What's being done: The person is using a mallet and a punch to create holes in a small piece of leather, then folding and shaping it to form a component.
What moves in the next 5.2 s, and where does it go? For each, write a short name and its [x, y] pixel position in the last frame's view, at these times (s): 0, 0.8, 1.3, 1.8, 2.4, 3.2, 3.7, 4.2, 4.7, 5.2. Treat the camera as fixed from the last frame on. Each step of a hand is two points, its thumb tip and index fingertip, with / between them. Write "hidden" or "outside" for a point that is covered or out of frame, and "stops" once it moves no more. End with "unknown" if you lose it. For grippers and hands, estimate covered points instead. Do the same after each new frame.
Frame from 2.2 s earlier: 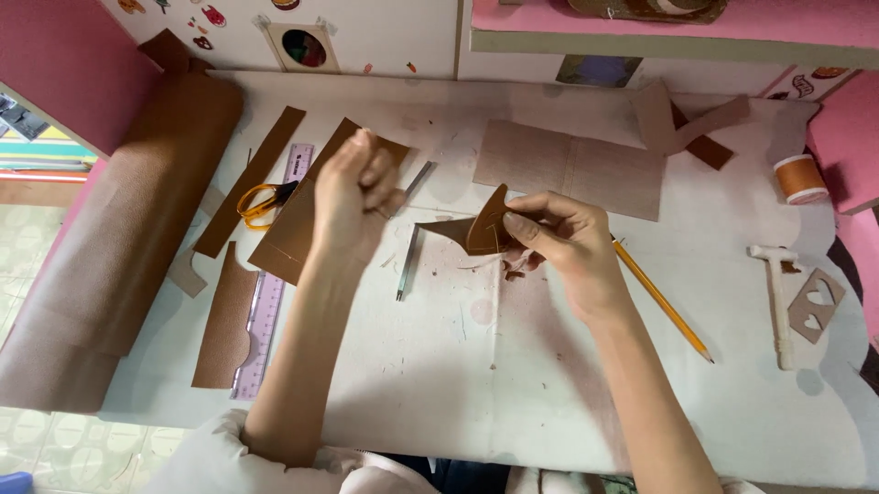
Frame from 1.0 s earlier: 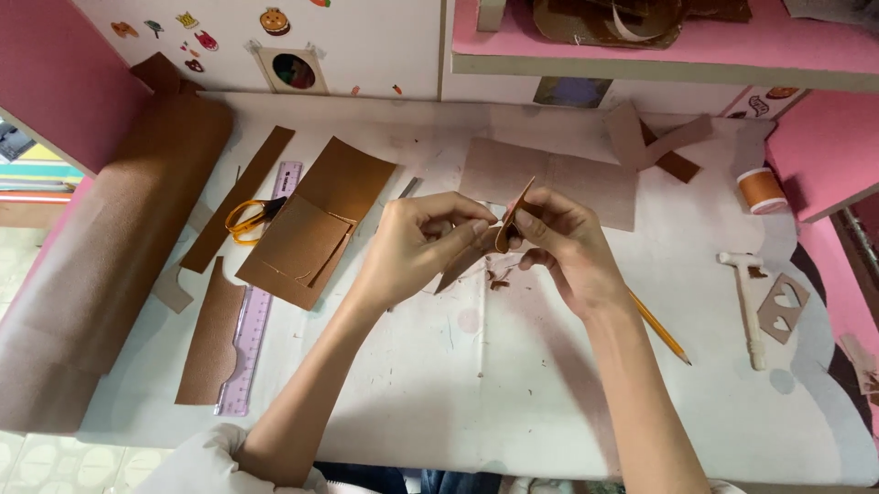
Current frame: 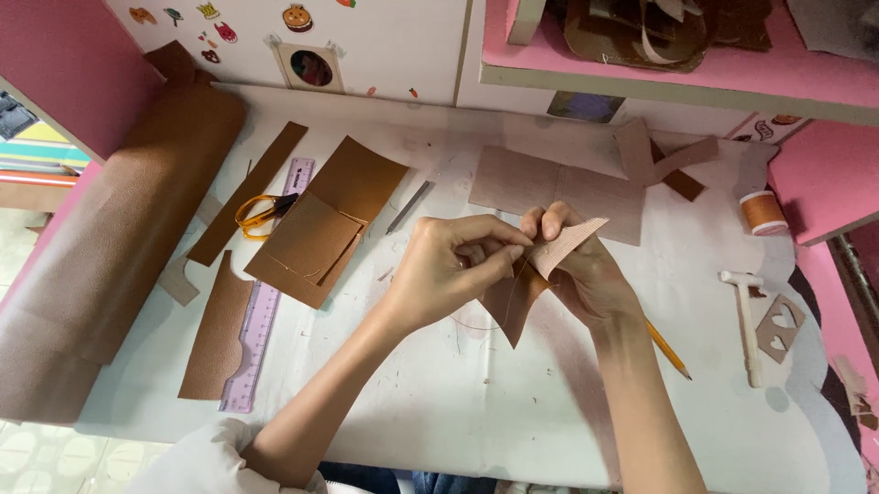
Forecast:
brown leather piece with stitched flap: [533, 274] [526, 276] [502, 263] [506, 260] [505, 260] [512, 229] [514, 220] [550, 168] [507, 185] [508, 191]
left hand: [514, 252]/[527, 244] [510, 254]/[528, 244] [502, 240]/[521, 236] [501, 238]/[516, 233] [504, 239]/[520, 235] [506, 228]/[519, 209] [498, 217]/[502, 219] [477, 205]/[482, 197] [488, 234]/[495, 226] [485, 238]/[489, 247]
right hand: [540, 247]/[556, 239] [536, 249]/[548, 242] [528, 236]/[525, 234] [529, 233]/[522, 238] [525, 231]/[517, 237] [523, 226]/[518, 220] [530, 219]/[532, 212] [538, 216]/[540, 209] [506, 233]/[510, 243] [501, 234]/[504, 236]

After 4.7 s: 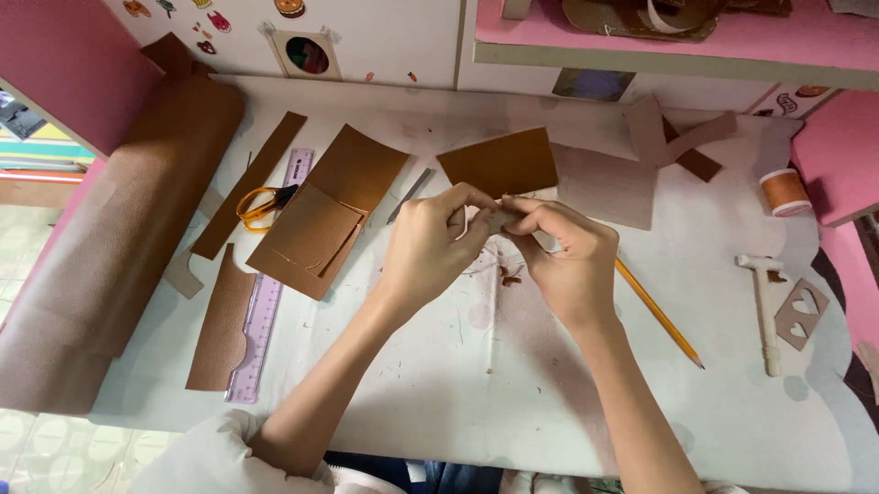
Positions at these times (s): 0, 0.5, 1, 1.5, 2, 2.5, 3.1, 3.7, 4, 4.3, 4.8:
brown leather piece with stitched flap: [503, 170] [505, 177] [472, 239] [587, 174] [538, 188] [498, 217] [506, 204] [504, 190] [511, 187] [508, 189] [498, 201]
sewing needle with thread: hidden hidden [433, 174] hidden hidden hidden hidden [516, 203] [517, 204] [515, 206] hidden
left hand: [485, 222]/[492, 214] [482, 226]/[486, 235] [447, 179]/[450, 188] [456, 222]/[486, 234] [513, 235]/[501, 216] [473, 207]/[468, 208] [440, 181]/[453, 142] [496, 215]/[505, 209] [496, 216]/[501, 214] [498, 219]/[499, 218] [490, 215]/[491, 204]
right hand: [503, 220]/[506, 231] [497, 221]/[499, 224] [499, 228]/[494, 231] [608, 178]/[609, 173] [558, 187]/[562, 199] [514, 211]/[519, 228] [529, 217]/[530, 201] [523, 212]/[528, 199] [529, 206]/[533, 188] [525, 205]/[530, 189] [504, 221]/[506, 207]

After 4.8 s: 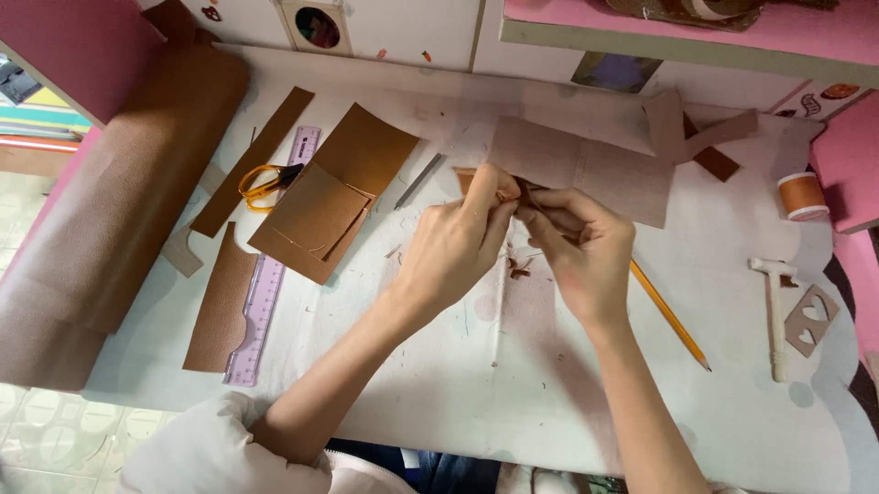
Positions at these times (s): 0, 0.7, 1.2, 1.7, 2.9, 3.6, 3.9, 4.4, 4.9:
brown leather piece with stitched flap: [516, 189] [529, 167] [510, 168] [555, 170] [543, 165] [526, 169] [528, 185] [532, 187] [522, 194]
left hand: [509, 204]/[510, 192] [479, 196]/[499, 182] [517, 215]/[522, 201] [456, 164]/[468, 168] [524, 213]/[537, 206] [518, 211]/[536, 208] [506, 211]/[521, 207] [502, 211]/[518, 215] [502, 217]/[514, 223]
right hand: [522, 211]/[524, 196] [564, 187]/[554, 181] [537, 212]/[526, 200] [562, 198]/[554, 217] [567, 210]/[569, 207] [558, 207]/[554, 215] [555, 195]/[542, 204] [561, 197]/[546, 192] [549, 198]/[535, 191]

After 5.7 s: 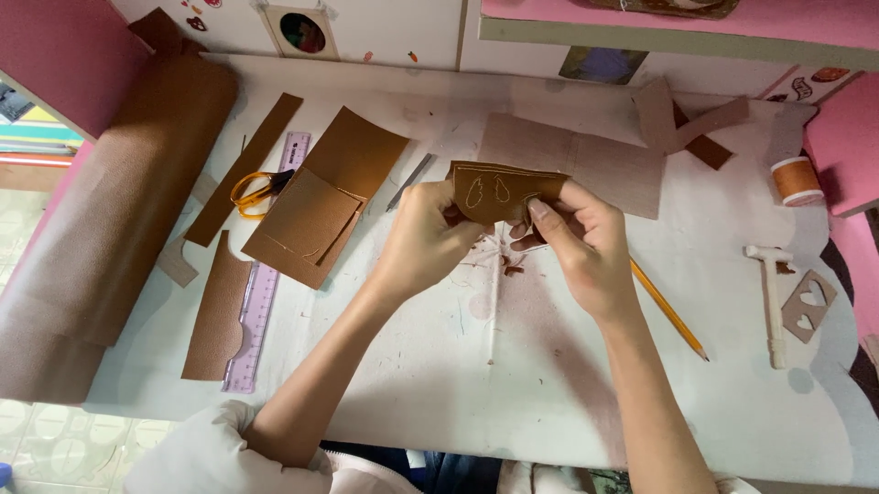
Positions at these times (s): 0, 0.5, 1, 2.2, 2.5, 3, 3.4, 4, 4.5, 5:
brown leather piece with stitched flap: [503, 191] [493, 192] [511, 172] [495, 197] [519, 172] [508, 170] [568, 138] [504, 186] [502, 181] [566, 154]
sewing needle with thread: hidden hidden hidden hidden hidden hidden [477, 201] [456, 184] [441, 171] [460, 205]
left hand: [482, 220]/[493, 219] [484, 220]/[490, 216] [494, 207]/[497, 214] [497, 218]/[505, 220] [456, 184]/[465, 158] [512, 210]/[513, 215] [486, 197]/[499, 210] [508, 203]/[501, 214] [450, 184]/[455, 181] [440, 222]/[468, 226]
right hand: [530, 201]/[512, 198] [516, 210]/[503, 210] [537, 201]/[525, 194] [527, 198]/[517, 203] [541, 189]/[531, 188] [530, 196]/[524, 206] [594, 173]/[585, 177] [530, 197]/[518, 198] [534, 192]/[522, 203] [597, 168]/[590, 176]

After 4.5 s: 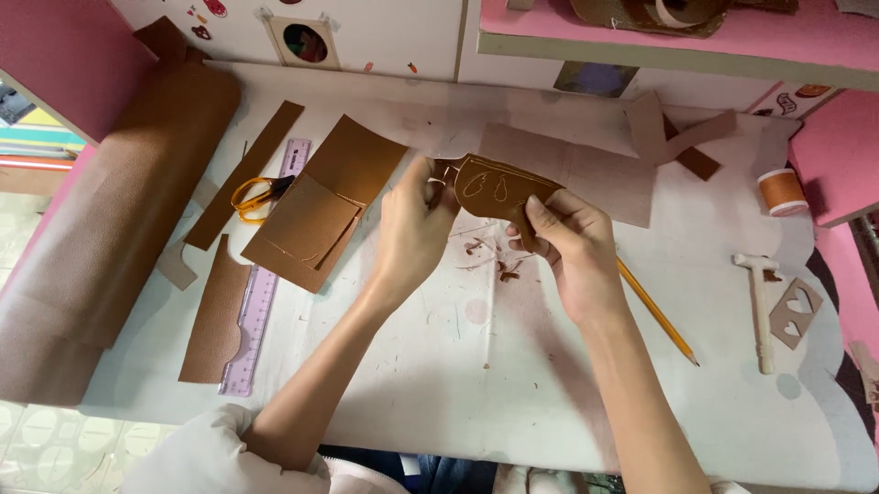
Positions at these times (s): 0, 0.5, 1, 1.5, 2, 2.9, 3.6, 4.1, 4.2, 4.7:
brown leather piece with stitched flap: [500, 188] [562, 163] [571, 155] [512, 182] [511, 186] [497, 179] [487, 192] [542, 159] [543, 159] [529, 157]
sewing needle with thread: [441, 178] [459, 212] [484, 207] [515, 201] [514, 202] hidden [410, 154] [315, 113] [319, 113] [504, 196]
left hand: [450, 191]/[454, 188] [439, 228]/[466, 232] [439, 188]/[463, 152] [502, 216]/[500, 210] [498, 219]/[497, 217] [494, 204]/[497, 206] [386, 145]/[397, 162] [307, 112]/[323, 120] [309, 112]/[325, 115] [493, 210]/[504, 192]
right hand: [531, 199]/[520, 210] [591, 176]/[585, 184] [598, 173]/[585, 181] [539, 192]/[528, 198] [533, 191]/[526, 195] [526, 201]/[519, 199] [526, 202]/[515, 199] [585, 180]/[569, 177] [582, 180]/[567, 176] [561, 189]/[546, 186]

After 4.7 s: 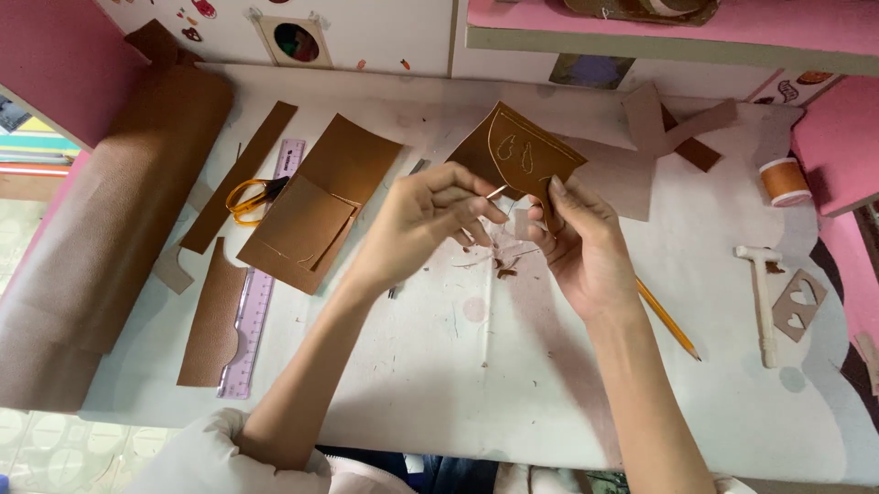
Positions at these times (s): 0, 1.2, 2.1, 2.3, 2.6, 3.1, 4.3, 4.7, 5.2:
brown leather piece with stitched flap: [522, 152] [496, 164] [496, 162] [497, 162] [501, 169] [499, 177] stops
left hand: [485, 207]/[496, 189] [489, 206]/[501, 196] [495, 205]/[502, 203] [495, 206]/[501, 202] [494, 208]/[501, 207] [491, 214]/[496, 215] stops
right hand: [555, 184]/[540, 182] [530, 195]/[519, 196] [527, 199]/[518, 200] [525, 199]/[517, 200] [523, 202]/[521, 201] [521, 209]/[521, 201] [526, 206]/[522, 203] stops

